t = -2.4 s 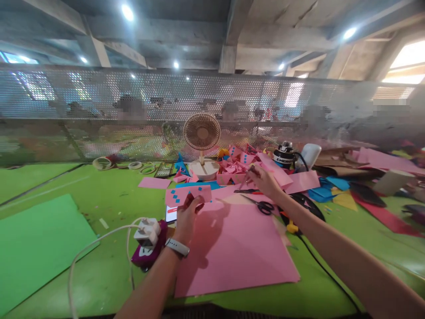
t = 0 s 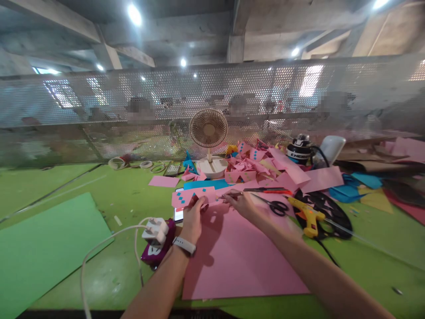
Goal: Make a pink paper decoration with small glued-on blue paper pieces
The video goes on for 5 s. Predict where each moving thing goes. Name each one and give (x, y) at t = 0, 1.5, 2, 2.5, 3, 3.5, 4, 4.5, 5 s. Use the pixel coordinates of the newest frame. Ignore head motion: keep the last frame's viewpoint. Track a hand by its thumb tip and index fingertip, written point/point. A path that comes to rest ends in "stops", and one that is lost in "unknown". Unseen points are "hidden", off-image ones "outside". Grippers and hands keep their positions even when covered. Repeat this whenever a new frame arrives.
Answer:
pink paper decoration with blue dots: (194, 196) (195, 195) (197, 197) (197, 196) (199, 196) stops
left hand: (206, 198)/(202, 197) (206, 198)/(202, 197) (207, 199)/(202, 201) (210, 200)/(201, 197) (213, 200)/(206, 195) (213, 199)/(206, 194) (215, 200)/(208, 195) (215, 200)/(210, 194) (215, 202)/(212, 195)
right hand: (224, 195)/(222, 199) (227, 193)/(225, 198) (227, 193)/(224, 195) (229, 191)/(226, 194) (232, 188)/(229, 191) (232, 188)/(230, 191) (232, 187)/(230, 190) (235, 185)/(232, 189) (236, 184)/(233, 189)

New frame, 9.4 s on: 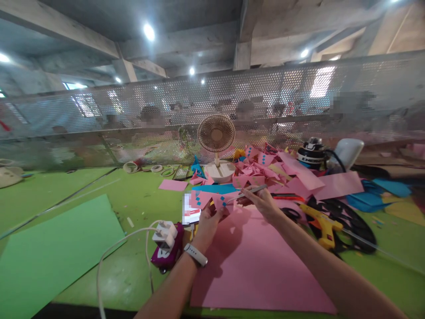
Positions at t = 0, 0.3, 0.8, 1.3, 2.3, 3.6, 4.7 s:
pink paper decoration with blue dots: (212, 199) (212, 199) (211, 199) (210, 199) (217, 202) (211, 203) (227, 201)
metal tweezers: (245, 193) (245, 193) (245, 194) (245, 194) (244, 197) (243, 205) (253, 191)
right hand: (243, 190)/(241, 195) (243, 190)/(240, 195) (242, 190)/(240, 195) (242, 190)/(240, 195) (238, 201)/(232, 194) (235, 209)/(229, 203) (248, 191)/(240, 185)

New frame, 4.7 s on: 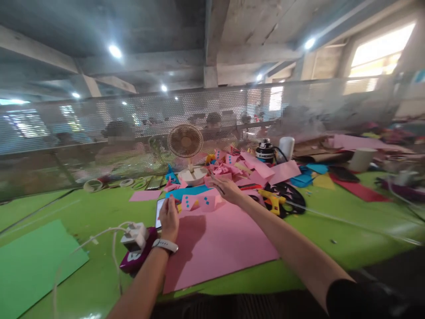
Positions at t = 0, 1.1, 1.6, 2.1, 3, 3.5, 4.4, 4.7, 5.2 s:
metal tweezers: (218, 187) (233, 203) stops
blue paper strip: (187, 191) (187, 191) (179, 197) (185, 171) (222, 225) (223, 228) (220, 231) stops
right hand: (215, 188)/(208, 184) (229, 195)/(218, 196) (191, 197)/(186, 191) (200, 170)/(199, 169) (233, 235)/(233, 235) (232, 235)/(234, 234) (239, 232)/(244, 234) stops

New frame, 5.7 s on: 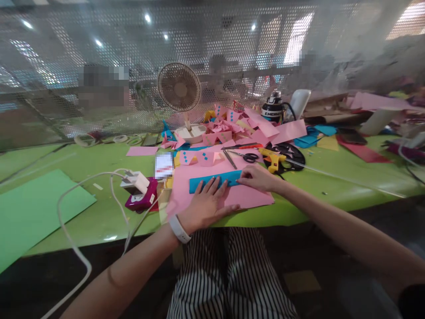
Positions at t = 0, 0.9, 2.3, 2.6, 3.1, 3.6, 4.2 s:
left hand: (235, 209)/(229, 182) (235, 210)/(229, 184) (232, 210)/(226, 183) (230, 211)/(225, 184) (219, 215)/(211, 185) (204, 219)/(194, 187) (203, 220)/(194, 187)
right hand: (238, 180)/(243, 183) (244, 175)/(250, 178) (233, 212)/(228, 184) (225, 213)/(225, 184) (240, 203)/(242, 181) (223, 183)/(233, 184) (227, 189)/(240, 186)

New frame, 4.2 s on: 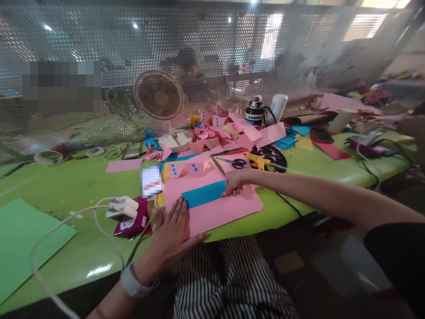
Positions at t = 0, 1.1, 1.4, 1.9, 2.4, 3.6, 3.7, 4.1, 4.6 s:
blue paper strip: (205, 193) (211, 190) (210, 191) (207, 194) (192, 188) (190, 187) (190, 186) (190, 188) (189, 191)
red and black craft knife: (230, 152) (230, 152) (230, 152) (230, 152) (230, 152) (230, 152) (230, 152) (224, 150) (235, 184)
left hand: (201, 236)/(188, 202) (225, 198)/(213, 207) (216, 202)/(203, 211) (187, 210)/(170, 221) (202, 195)/(200, 187) (217, 213)/(212, 188) (217, 213)/(213, 189) (217, 214)/(213, 190) (218, 217)/(214, 192)
right hand: (221, 202)/(232, 196) (223, 199)/(234, 194) (224, 200)/(235, 194) (224, 200)/(234, 194) (207, 174)/(212, 174) (244, 148)/(240, 146) unknown

